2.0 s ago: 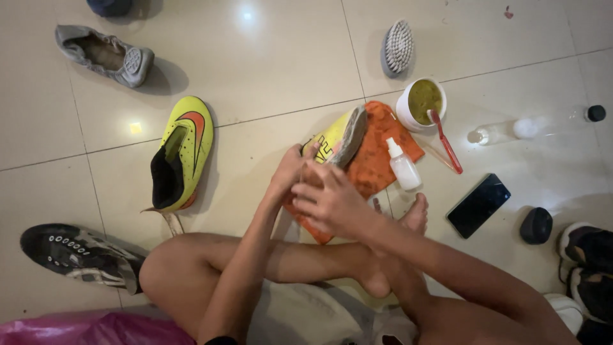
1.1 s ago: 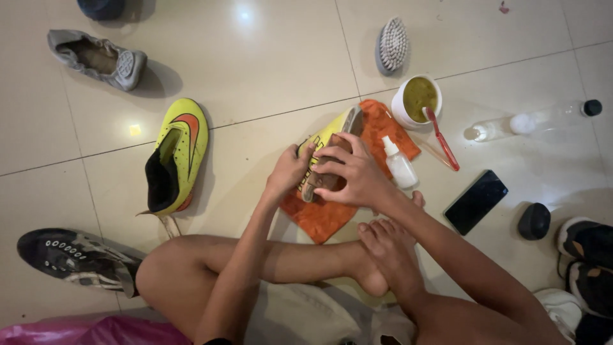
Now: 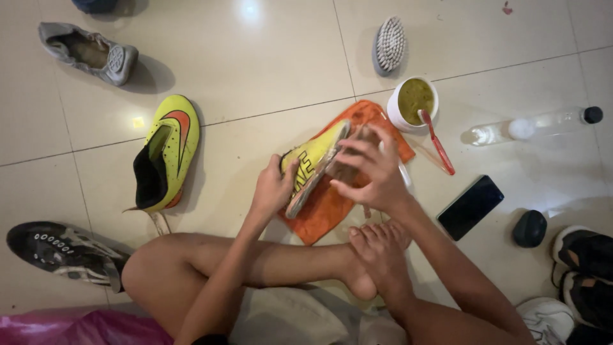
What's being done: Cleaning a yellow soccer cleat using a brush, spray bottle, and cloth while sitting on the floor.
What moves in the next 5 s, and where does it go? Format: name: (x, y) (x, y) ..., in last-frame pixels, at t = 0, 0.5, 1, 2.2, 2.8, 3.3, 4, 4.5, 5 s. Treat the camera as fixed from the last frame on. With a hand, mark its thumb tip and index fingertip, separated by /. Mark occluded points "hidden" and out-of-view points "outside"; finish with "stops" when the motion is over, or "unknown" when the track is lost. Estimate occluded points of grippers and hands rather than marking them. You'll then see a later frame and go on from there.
brown wooden scrub brush: (354, 156) (345, 147) (346, 145) (353, 131) (356, 116) (353, 119) (362, 116) (373, 111) (373, 114)
right hand: (329, 180)/(336, 157) (325, 168)/(330, 151) (327, 167)/(329, 148) (341, 145)/(345, 123) (342, 133)/(346, 112) (341, 139)/(346, 116) (350, 126)/(353, 107) (372, 110)/(370, 96) (367, 124)/(367, 100)

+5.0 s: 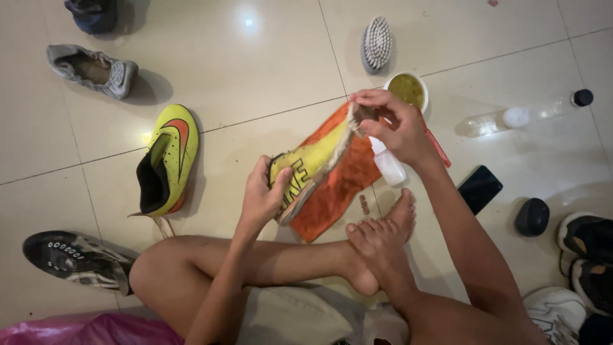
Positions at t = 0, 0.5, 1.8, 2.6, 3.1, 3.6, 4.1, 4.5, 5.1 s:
yellow Nike soccer cleat: (308, 168) (308, 170) (314, 177) (311, 174) (311, 178) (313, 177) (308, 171) (311, 177) (313, 181)
brown wooden scrub brush: (364, 115) (363, 120) (377, 129) (373, 133) (371, 132) (376, 125) (371, 136) (373, 135) (379, 130)
left hand: (291, 170)/(283, 173) (291, 173)/(281, 177) (293, 178)/(281, 183) (293, 178)/(283, 181) (294, 181)/(282, 184) (288, 179)/(278, 183) (288, 175)/(278, 181) (291, 179)/(281, 185) (289, 182)/(279, 187)
right hand: (359, 125)/(358, 103) (361, 131)/(360, 107) (381, 133)/(376, 114) (368, 145)/(366, 121) (373, 139)/(367, 118) (391, 124)/(381, 105) (369, 145)/(370, 119) (381, 142)/(377, 119) (380, 142)/(377, 116)

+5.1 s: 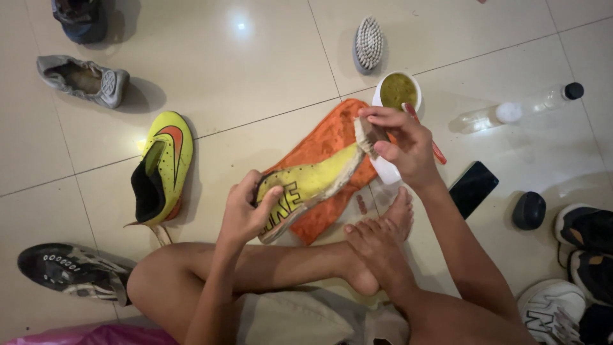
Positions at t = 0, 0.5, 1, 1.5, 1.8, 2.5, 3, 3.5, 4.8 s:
brown wooden scrub brush: (370, 134) (364, 153) (355, 159) (372, 139) (351, 162) (372, 139) (364, 145) (355, 153) (352, 165)
left hand: (283, 188)/(273, 194) (285, 184)/(276, 190) (279, 187)/(271, 194) (276, 191)/(267, 196) (278, 187)/(271, 193) (273, 185)/(268, 187) (274, 183)/(270, 185) (272, 180)/(270, 183) (284, 183)/(282, 186)
right hand: (370, 146)/(367, 121) (352, 174)/(355, 143) (346, 187)/(348, 154) (364, 166)/(363, 133) (340, 194)/(341, 163) (349, 176)/(356, 147) (339, 179)/(343, 158) (328, 184)/(332, 166) (336, 201)/(337, 179)

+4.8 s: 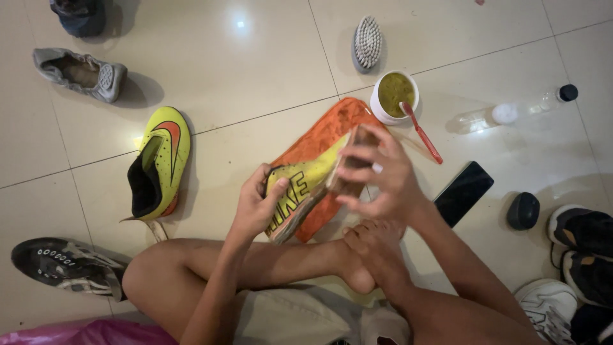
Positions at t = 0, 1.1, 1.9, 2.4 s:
brown wooden scrub brush: (352, 161) (358, 156) (359, 157) (371, 142)
right hand: (336, 197)/(338, 175) (344, 178)/(349, 147) (344, 187)/(347, 158) (375, 143)/(370, 126)

